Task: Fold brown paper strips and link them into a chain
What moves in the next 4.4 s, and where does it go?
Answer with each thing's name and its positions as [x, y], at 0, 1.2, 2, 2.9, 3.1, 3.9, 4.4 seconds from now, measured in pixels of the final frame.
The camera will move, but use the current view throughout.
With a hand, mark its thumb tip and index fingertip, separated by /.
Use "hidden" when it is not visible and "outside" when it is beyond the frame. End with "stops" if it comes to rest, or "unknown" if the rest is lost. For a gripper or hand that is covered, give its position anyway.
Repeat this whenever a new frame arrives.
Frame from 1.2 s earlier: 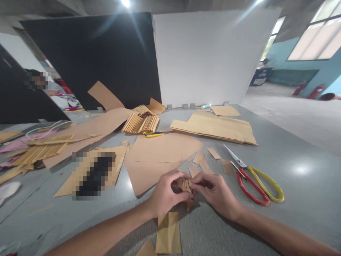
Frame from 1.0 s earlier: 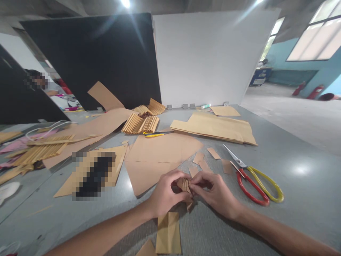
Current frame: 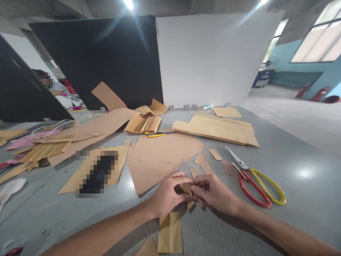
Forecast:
folded brown paper chain: [186, 188] [188, 181] [188, 180] [181, 169] [179, 167] [177, 162] [180, 165]
small folded brown paper link: [191, 206] [191, 206] [191, 206] [191, 206] [191, 206] [193, 167] [189, 171]
left hand: [195, 199]/[199, 188] [193, 192]/[193, 172] [192, 190]/[193, 174] [186, 176]/[185, 166] [184, 174]/[183, 163] [181, 175]/[186, 153] [184, 180]/[190, 157]
right hand: [190, 187]/[195, 198] [191, 179]/[195, 193] [192, 178]/[198, 193] [198, 204]/[192, 198] [190, 209]/[190, 206] [196, 163]/[190, 159] [192, 167]/[197, 168]

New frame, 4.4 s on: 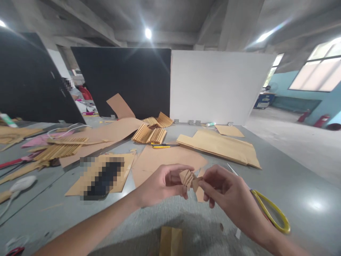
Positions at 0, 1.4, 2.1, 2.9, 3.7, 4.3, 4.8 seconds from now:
folded brown paper chain: [187, 178] [184, 189] [188, 197] [187, 196] [190, 196] [191, 200] [189, 202]
small folded brown paper link: [196, 183] [201, 197] [198, 198] [195, 199] [200, 193] stops
left hand: [191, 192]/[196, 171] [197, 196]/[182, 188] [202, 204]/[187, 200] [195, 205]/[187, 200] [201, 200]/[192, 197] [203, 204]/[199, 204] [204, 205]/[199, 206]
right hand: [198, 181]/[202, 182] [214, 208]/[209, 207] unknown

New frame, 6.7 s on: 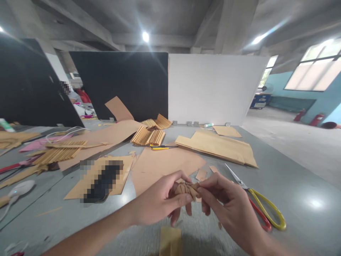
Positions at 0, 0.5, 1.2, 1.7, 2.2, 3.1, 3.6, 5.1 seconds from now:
folded brown paper chain: [185, 189] [184, 187] [189, 194] [188, 192] [185, 194] [187, 196] [192, 199] [191, 205]
small folded brown paper link: [196, 187] [196, 189] [196, 189] [195, 188] [193, 190] [207, 192] [201, 199] [199, 206]
left hand: [195, 195]/[193, 194] [193, 194]/[196, 193] [199, 200]/[195, 184] [198, 200]/[195, 185] [193, 199]/[193, 187] [191, 200]/[194, 194] [194, 204]/[194, 197] [195, 210]/[200, 202]
right hand: [198, 189]/[200, 195] [205, 193]/[199, 195] [202, 195]/[198, 197] [199, 194]/[197, 203] [200, 201]/[189, 206] [217, 194]/[211, 191] [212, 200]/[201, 198] [213, 210]/[203, 207]

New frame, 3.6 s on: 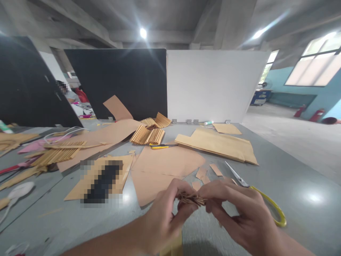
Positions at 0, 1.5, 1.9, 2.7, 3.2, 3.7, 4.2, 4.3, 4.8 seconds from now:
folded brown paper chain: [192, 200] [191, 205] [192, 204] [188, 190] [188, 194] [189, 196] [184, 186] [183, 190] [184, 185]
small folded brown paper link: [201, 200] [199, 207] [199, 204] hidden hidden hidden hidden hidden hidden
left hand: [194, 204]/[195, 197] [195, 210]/[200, 202] [202, 211]/[200, 209] [200, 196]/[198, 194] [204, 201]/[197, 185] [203, 204]/[193, 189] [187, 179]/[189, 182] [187, 181]/[187, 181] [187, 190]/[193, 176]
right hand: [212, 201]/[201, 199] [214, 211]/[203, 209] [212, 204]/[203, 206] [207, 189]/[203, 189] [198, 191]/[197, 197] [196, 192]/[200, 204] [192, 188]/[195, 195] [190, 190]/[193, 190] [189, 190]/[195, 191]

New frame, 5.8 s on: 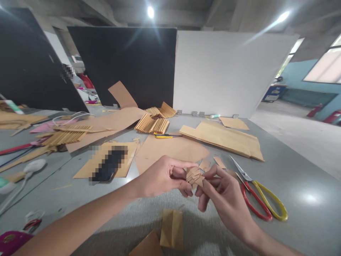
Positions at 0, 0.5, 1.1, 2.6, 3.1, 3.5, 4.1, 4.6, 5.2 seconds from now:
folded brown paper chain: [194, 176] [195, 177] [191, 175] [186, 175] [189, 174] [189, 173] [187, 179] [186, 175] [186, 170]
left hand: [197, 189]/[206, 176] [202, 191]/[205, 186] [193, 190]/[202, 167] [194, 194]/[192, 172] [197, 187]/[200, 172] [197, 183]/[199, 170] [185, 185]/[196, 179] [185, 179]/[190, 176] [183, 173]/[189, 168]
right hand: [200, 177]/[208, 183] [199, 175]/[208, 182] [197, 182]/[201, 187] [198, 177]/[201, 191] [196, 180]/[205, 195] [198, 178]/[204, 193] [197, 182]/[204, 198] [200, 182]/[207, 196] [204, 176]/[208, 188]

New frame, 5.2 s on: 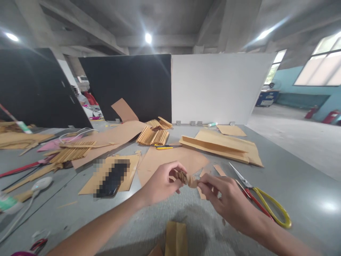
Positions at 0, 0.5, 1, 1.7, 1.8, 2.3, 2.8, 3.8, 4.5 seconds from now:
folded brown paper chain: [186, 179] [183, 174] [186, 183] [188, 190] [187, 191] [187, 191] [184, 185] [183, 178] [191, 179]
small folded brown paper link: [194, 183] [206, 177] hidden hidden hidden hidden hidden hidden hidden
left hand: [183, 182]/[188, 178] [184, 176]/[186, 169] [191, 178]/[195, 182] [198, 186]/[198, 194] [197, 185]/[198, 195] [195, 183]/[198, 197] [198, 190]/[201, 186] [192, 183]/[194, 176] [185, 186]/[193, 174]
right hand: [202, 184]/[207, 196] [208, 171]/[212, 182] [195, 188]/[194, 185] [201, 199]/[191, 197] [199, 197]/[189, 197] [196, 190]/[191, 194] [204, 179]/[198, 180] [194, 194]/[188, 194] [200, 178]/[201, 184]

